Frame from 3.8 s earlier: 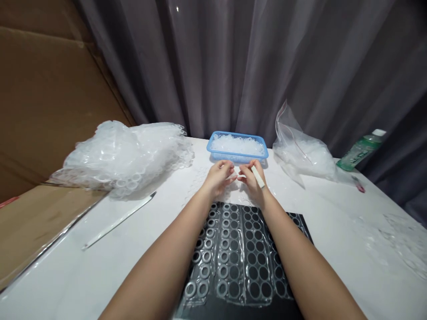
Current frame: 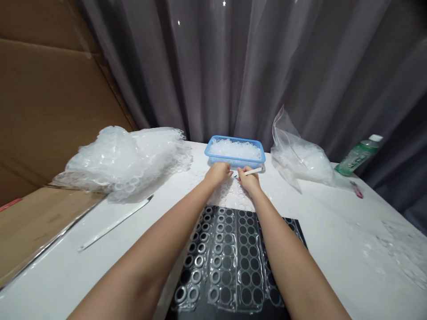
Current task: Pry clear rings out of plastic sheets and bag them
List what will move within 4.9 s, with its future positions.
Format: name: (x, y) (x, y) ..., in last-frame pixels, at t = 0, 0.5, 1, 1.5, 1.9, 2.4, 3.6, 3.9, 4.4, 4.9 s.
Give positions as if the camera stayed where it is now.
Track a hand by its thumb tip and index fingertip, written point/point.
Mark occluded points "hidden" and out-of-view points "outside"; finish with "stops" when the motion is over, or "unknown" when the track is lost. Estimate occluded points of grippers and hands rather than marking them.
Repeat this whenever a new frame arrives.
left hand: (231, 172)/(230, 174) (231, 176)/(232, 177) (231, 178)/(232, 178) (219, 136)/(217, 138) (227, 142)/(222, 143) (223, 136)/(224, 142) (226, 177)/(226, 177) (220, 164)/(220, 169) (227, 180)/(227, 180) (215, 161)/(216, 169)

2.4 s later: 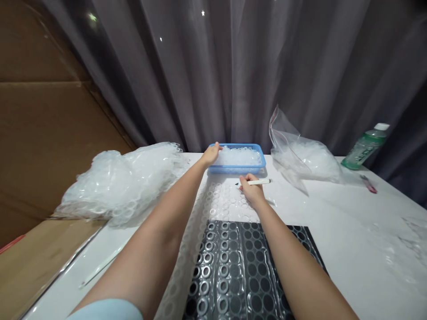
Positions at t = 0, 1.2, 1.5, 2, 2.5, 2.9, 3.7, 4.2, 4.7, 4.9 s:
white pry tool: (256, 182) (246, 179) (244, 180) (246, 181) (244, 182) (247, 182) (246, 184) (244, 183) (248, 177) (253, 185)
left hand: (221, 144)/(223, 150) (228, 186)/(228, 187) (220, 174)/(221, 179) (229, 190)/(229, 190) (215, 172)/(217, 180) (230, 194)/(229, 195) (208, 169)/(212, 181) (229, 202)/(228, 204) (223, 197)/(217, 201) (228, 208)/(226, 210)
right hand: (241, 176)/(244, 185) (232, 179)/(236, 183) (234, 180)/(235, 185) (234, 181)/(236, 187) (235, 181)/(236, 187) (235, 183)/(238, 190) (235, 186)/(237, 191) (233, 187)/(236, 193) (232, 180)/(236, 186) (235, 185)/(239, 194)

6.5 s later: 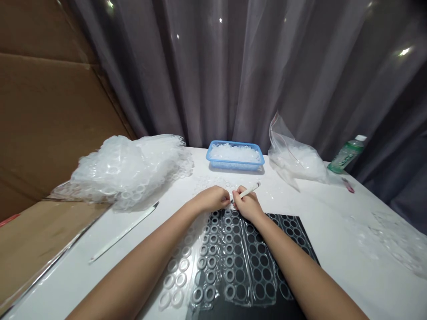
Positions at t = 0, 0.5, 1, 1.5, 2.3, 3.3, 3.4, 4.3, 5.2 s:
white pry tool: (247, 191) (251, 190) (247, 192) (255, 196) (253, 206) (259, 208) (258, 207) (255, 212) (272, 203)
handful of clear rings: hidden hidden hidden (218, 200) (205, 194) (216, 204) hidden hidden (219, 222)
left hand: (228, 203)/(225, 207) (233, 200)/(228, 202) (226, 209)/(227, 212) (221, 196)/(215, 201) (210, 184)/(210, 195) (224, 200)/(222, 206) (232, 220)/(229, 224) (232, 227)/(226, 230) (227, 225)/(221, 227)
right hand: (235, 192)/(237, 199) (237, 193)/(241, 202) (234, 195)/(238, 204) (237, 197)/(240, 207) (238, 205)/(241, 214) (239, 210)/(244, 222) (240, 211)/(246, 223) (235, 222)/(243, 231) (245, 207)/(250, 216)

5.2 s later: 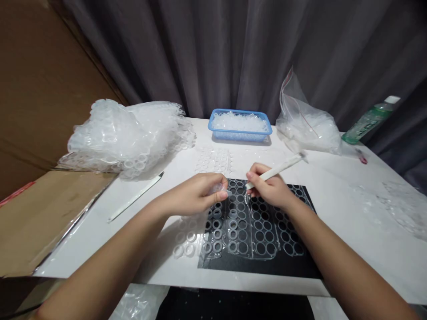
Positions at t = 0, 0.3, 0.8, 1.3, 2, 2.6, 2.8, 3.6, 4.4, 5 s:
white pry tool: (276, 170) (285, 182) (263, 199) (262, 202) (262, 207) (261, 207) (260, 206) (261, 214) (259, 214) (257, 215)
handful of clear rings: (220, 188) (216, 208) (229, 212) (228, 215) (230, 217) (231, 219) (232, 222) (225, 238) (212, 253) (227, 246)
left hand: (228, 191)/(223, 194) (222, 208)/(218, 214) (228, 215)/(235, 210) (235, 215)/(236, 217) (231, 211)/(231, 214) (235, 226)/(229, 227) (233, 227)/(230, 223) (228, 238)/(227, 239) (218, 243)/(217, 255) (229, 245)/(228, 243)
right hand: (247, 174)/(252, 183) (253, 185)/(260, 199) (241, 201)/(249, 210) (239, 204)/(247, 211) (240, 207)/(251, 214) (239, 211)/(250, 218) (239, 211)/(249, 217) (239, 219)/(250, 228) (239, 219)/(251, 227) (236, 227)/(251, 235)

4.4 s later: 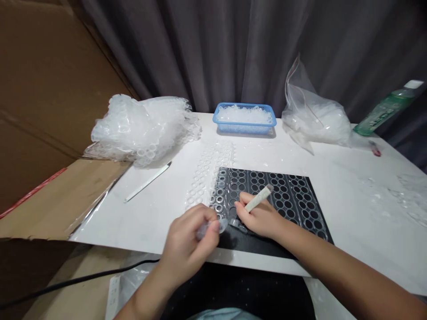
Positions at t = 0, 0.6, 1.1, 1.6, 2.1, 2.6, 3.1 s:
white pry tool: (256, 200) (254, 201) (252, 201) (255, 195) (245, 219) hidden hidden
handful of clear rings: (209, 228) (225, 228) (214, 226) (193, 223) (238, 107) (227, 106) hidden
left hand: (214, 220)/(213, 230) (227, 227)/(227, 225) (231, 233)/(228, 230) (205, 215)/(203, 227) (241, 110)/(242, 111) (232, 105)/(229, 104) (247, 96)/(246, 100)
right hand: (237, 204)/(248, 211) (234, 211)/(248, 218) (234, 211)/(248, 217) (233, 204)/(244, 212) (229, 207)/(238, 208) (228, 204)/(236, 208) (232, 207)/(242, 211)

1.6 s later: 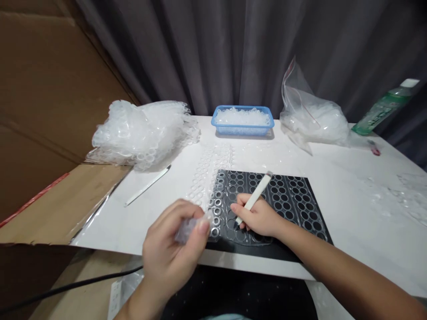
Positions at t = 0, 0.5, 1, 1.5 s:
white pry tool: (254, 197) (244, 223) hidden hidden
handful of clear rings: (191, 228) (237, 111) (225, 110) hidden
left hand: (203, 219)/(201, 232) (239, 113)/(240, 114) (230, 109)/(228, 108) (245, 99)/(245, 103)

